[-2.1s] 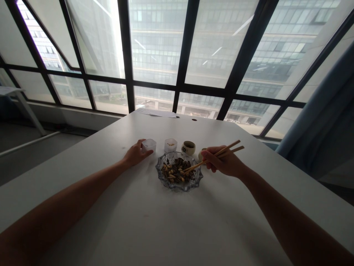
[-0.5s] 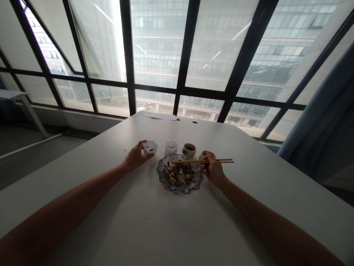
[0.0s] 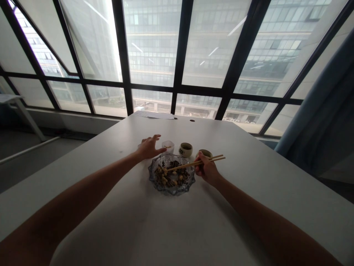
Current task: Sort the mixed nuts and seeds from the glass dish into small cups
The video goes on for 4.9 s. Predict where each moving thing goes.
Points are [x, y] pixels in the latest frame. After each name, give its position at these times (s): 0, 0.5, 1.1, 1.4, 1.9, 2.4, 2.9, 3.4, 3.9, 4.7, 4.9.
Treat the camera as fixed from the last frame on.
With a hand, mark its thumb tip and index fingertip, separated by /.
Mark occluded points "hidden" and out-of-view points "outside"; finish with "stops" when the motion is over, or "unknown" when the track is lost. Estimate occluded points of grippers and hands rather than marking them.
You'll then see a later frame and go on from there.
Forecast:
pair of wooden chopsticks: [196, 163] [213, 152] [238, 140] [245, 141] [246, 141] [205, 162] [202, 172] [205, 180] [207, 179] [204, 171] [211, 163]
left hand: [165, 150]/[161, 137] [172, 149]/[172, 133] [172, 150]/[167, 136] [199, 159]/[196, 140] [204, 166]/[206, 146] [152, 144]/[148, 137] [149, 149]/[143, 142] [149, 150]/[144, 144] [151, 155]/[143, 145] [151, 161]/[148, 145] [151, 160]/[148, 145]
right hand: [197, 149]/[197, 161] [218, 140]/[212, 150] [245, 125]/[234, 139] [240, 126]/[237, 142] [239, 128]/[232, 144] [194, 153]/[198, 167] [197, 162]/[195, 173] [199, 171]/[195, 182] [203, 171]/[197, 178] [205, 160]/[200, 171] [212, 153]/[205, 162]

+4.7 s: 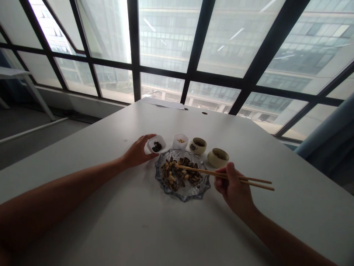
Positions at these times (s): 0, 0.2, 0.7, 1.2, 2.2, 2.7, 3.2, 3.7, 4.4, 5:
pair of wooden chopsticks: [225, 176] [237, 169] [232, 148] [237, 175] [221, 168] [222, 168] [232, 173] [224, 174] [241, 168] [263, 169]
left hand: [157, 154]/[156, 136] [157, 153]/[156, 136] [158, 154]/[156, 136] [158, 154]/[156, 136] [158, 154]/[157, 136] [158, 154]/[156, 137] [158, 154]/[157, 136] [157, 152]/[156, 135] [157, 146]/[150, 134] [157, 147]/[150, 134]
right hand: [228, 163]/[217, 175] [241, 157]/[226, 165] [228, 133]/[216, 146] [213, 163]/[218, 179] [201, 157]/[204, 174] [204, 157]/[206, 175] [218, 158]/[213, 171] [228, 161]/[218, 172] [250, 154]/[232, 163] [258, 149]/[241, 168]

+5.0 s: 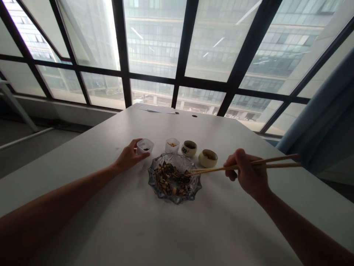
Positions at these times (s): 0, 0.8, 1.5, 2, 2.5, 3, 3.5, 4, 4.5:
pair of wooden chopsticks: [243, 166] [219, 176] [217, 178] [216, 184] [208, 179] [187, 150] [195, 163] [209, 170] [210, 183]
right hand: [237, 149]/[227, 167] [204, 169]/[205, 180] [205, 169]/[203, 178] [208, 176]/[203, 178] [197, 175]/[191, 175] [175, 143]/[176, 153] [183, 152]/[187, 169] [194, 163]/[198, 179] [191, 177]/[199, 193]

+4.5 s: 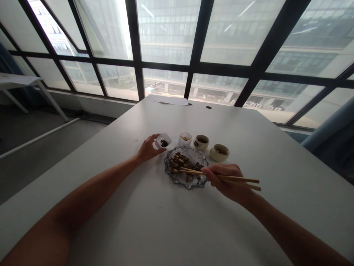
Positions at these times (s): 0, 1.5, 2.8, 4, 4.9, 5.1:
pair of wooden chopsticks: [219, 176] [228, 189] [216, 176] [220, 183] [196, 150] [220, 155]
translucent plastic cup of dark seeds: [163, 142] [156, 147] [163, 145] stops
left hand: [165, 149]/[161, 135] [160, 149]/[151, 139] [166, 152]/[163, 138] stops
right hand: [203, 170]/[208, 183] [223, 181]/[216, 186] [216, 170]/[211, 174] [218, 177]/[212, 180] [186, 144]/[186, 152] [213, 143]/[207, 156]

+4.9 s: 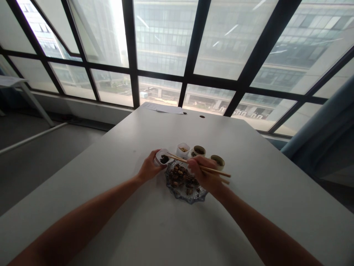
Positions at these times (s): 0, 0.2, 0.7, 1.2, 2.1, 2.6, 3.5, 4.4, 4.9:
pair of wooden chopsticks: [198, 166] [221, 171] [217, 180] [227, 175] [225, 164] [230, 176] [232, 172] [248, 175] [255, 177]
left hand: [167, 165]/[161, 151] [166, 162]/[159, 150] [164, 159]/[157, 148] [177, 150]/[173, 136] [185, 153]/[187, 137] [184, 153]/[183, 140] [164, 153]/[164, 142] [203, 162]/[207, 140] [202, 160]/[202, 140]
right hand: [189, 160]/[188, 167] [214, 160]/[207, 171] [208, 173]/[208, 183] [233, 166]/[223, 174] [226, 154]/[216, 160] [223, 165]/[217, 175] [238, 162]/[227, 169] [254, 167]/[238, 170] [260, 165]/[240, 174]

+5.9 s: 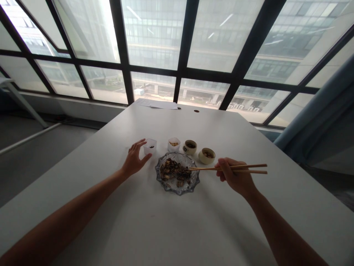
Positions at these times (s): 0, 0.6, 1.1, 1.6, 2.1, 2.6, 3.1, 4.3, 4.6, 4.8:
pair of wooden chopsticks: [228, 168] [227, 160] [232, 150] [226, 156] [207, 166] [214, 167] [214, 165] [184, 152] [204, 153] [208, 161]
right hand: [219, 159]/[216, 170] [223, 148]/[218, 160] [229, 137]/[221, 148] [220, 143]/[213, 155] [195, 160]/[198, 172] [203, 158]/[204, 173] [202, 157]/[204, 171] [178, 146]/[176, 154] [205, 142]/[195, 153] [200, 151]/[198, 161]

